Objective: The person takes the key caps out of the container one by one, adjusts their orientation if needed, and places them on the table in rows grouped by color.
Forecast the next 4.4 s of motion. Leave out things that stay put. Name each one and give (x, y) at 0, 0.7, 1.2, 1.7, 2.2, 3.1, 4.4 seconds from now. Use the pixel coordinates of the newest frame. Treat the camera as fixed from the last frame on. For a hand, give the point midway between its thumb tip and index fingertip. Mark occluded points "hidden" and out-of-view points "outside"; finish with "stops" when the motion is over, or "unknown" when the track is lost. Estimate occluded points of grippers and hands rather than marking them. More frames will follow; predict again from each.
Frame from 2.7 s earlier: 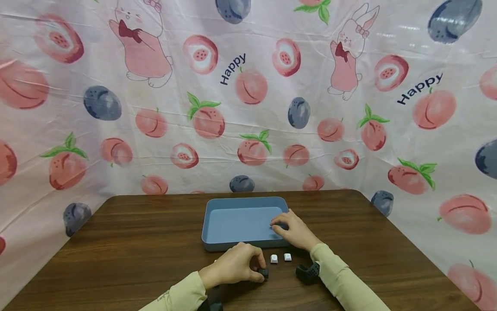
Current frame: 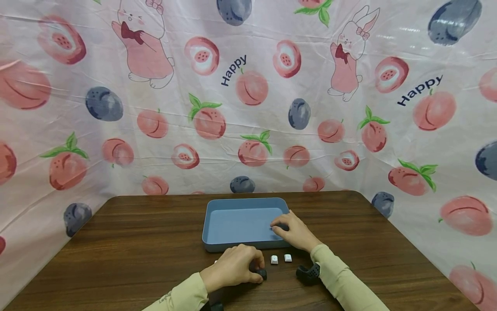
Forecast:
left hand: (254, 276) (254, 275) (254, 275) (254, 275) (254, 275) (220, 219) (207, 220)

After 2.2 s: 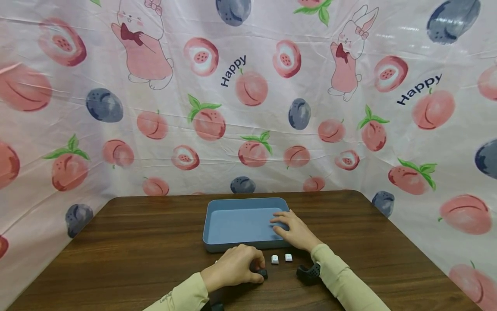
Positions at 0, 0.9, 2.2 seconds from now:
left hand: (255, 275) (220, 220) (208, 220)

